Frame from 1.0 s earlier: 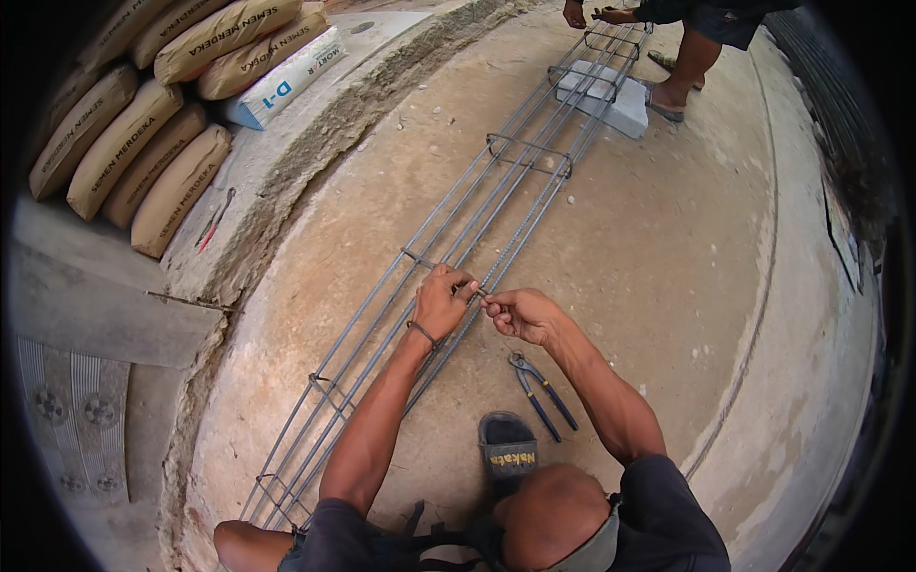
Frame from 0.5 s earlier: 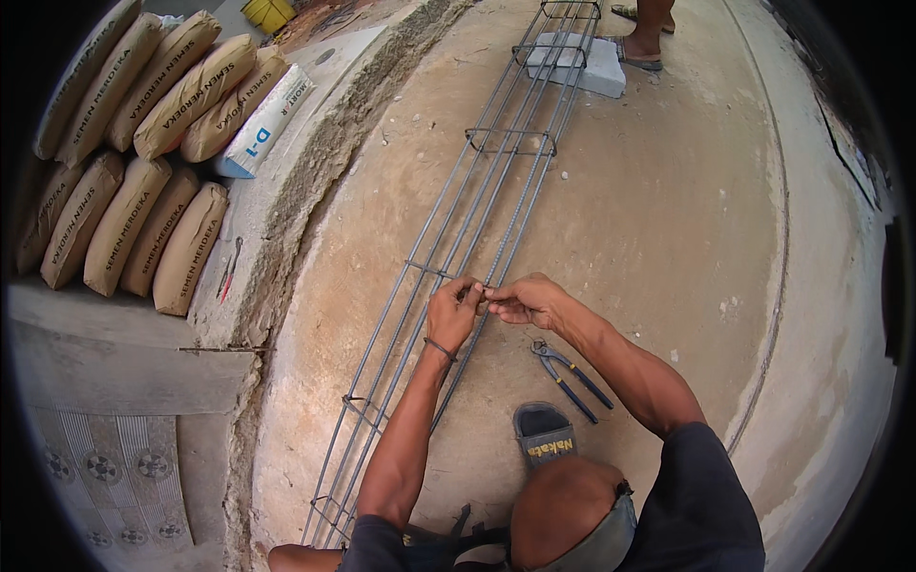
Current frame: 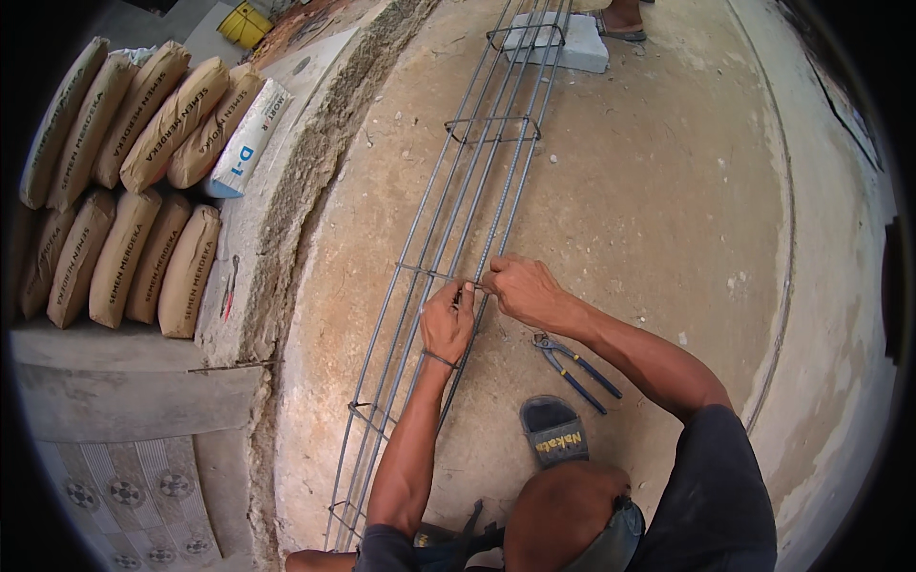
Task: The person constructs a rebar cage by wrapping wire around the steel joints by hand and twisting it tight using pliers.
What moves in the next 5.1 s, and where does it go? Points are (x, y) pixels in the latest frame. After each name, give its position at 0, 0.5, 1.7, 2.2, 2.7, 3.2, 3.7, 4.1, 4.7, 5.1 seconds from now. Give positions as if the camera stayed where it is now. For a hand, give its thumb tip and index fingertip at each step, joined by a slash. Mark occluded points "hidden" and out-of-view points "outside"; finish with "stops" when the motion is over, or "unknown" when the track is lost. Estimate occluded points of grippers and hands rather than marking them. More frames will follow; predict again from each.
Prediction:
blue-handled pliers: (572, 368) (572, 368) (572, 368) (571, 363) (578, 303) (537, 305) (538, 299) (538, 329) (547, 298) (535, 325)
thin tie wire: (479, 286) hidden hidden (488, 284) (496, 287) (499, 287) (491, 287) (490, 288) (502, 284) (489, 292)
left hand: (467, 285)/(469, 285) (509, 298)/(494, 288) (485, 303)/(491, 301) (480, 276)/(484, 287) (489, 295)/(487, 294) (489, 294)/(503, 290) (502, 275)/(531, 274) (510, 280)/(520, 299) (531, 263)/(535, 269) (516, 273)/(519, 295)
right hand: (493, 287)/(494, 283) (459, 309)/(462, 297) (465, 302)/(476, 293) (583, 395)/(594, 370) (600, 348)/(578, 335) (586, 321)/(559, 308) (572, 321)/(564, 301) (555, 358)/(554, 356) (587, 320)/(580, 302) (552, 353)/(559, 351)

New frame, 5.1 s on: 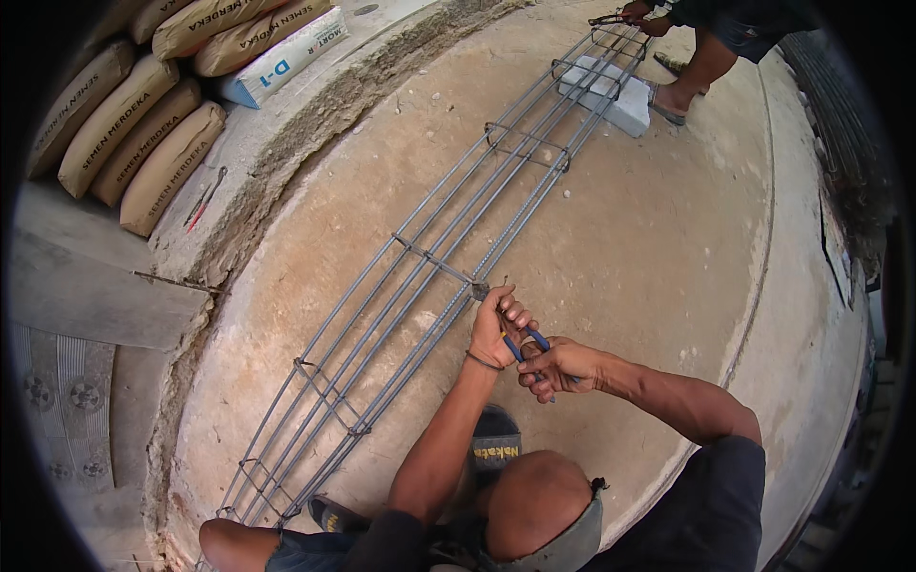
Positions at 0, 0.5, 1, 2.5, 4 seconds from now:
blue-handled pliers: (517, 333) (525, 332) (519, 311) (560, 315) (511, 325)
left hand: (509, 280)/(505, 301) (514, 279)/(511, 298) (510, 280)/(511, 294) (463, 307)/(455, 293) (276, 437)/(271, 418)
right hand: (523, 363)/(528, 363) (537, 360)/(545, 333) (539, 348)/(550, 330) (580, 315)/(586, 298) (451, 239)/(464, 223)

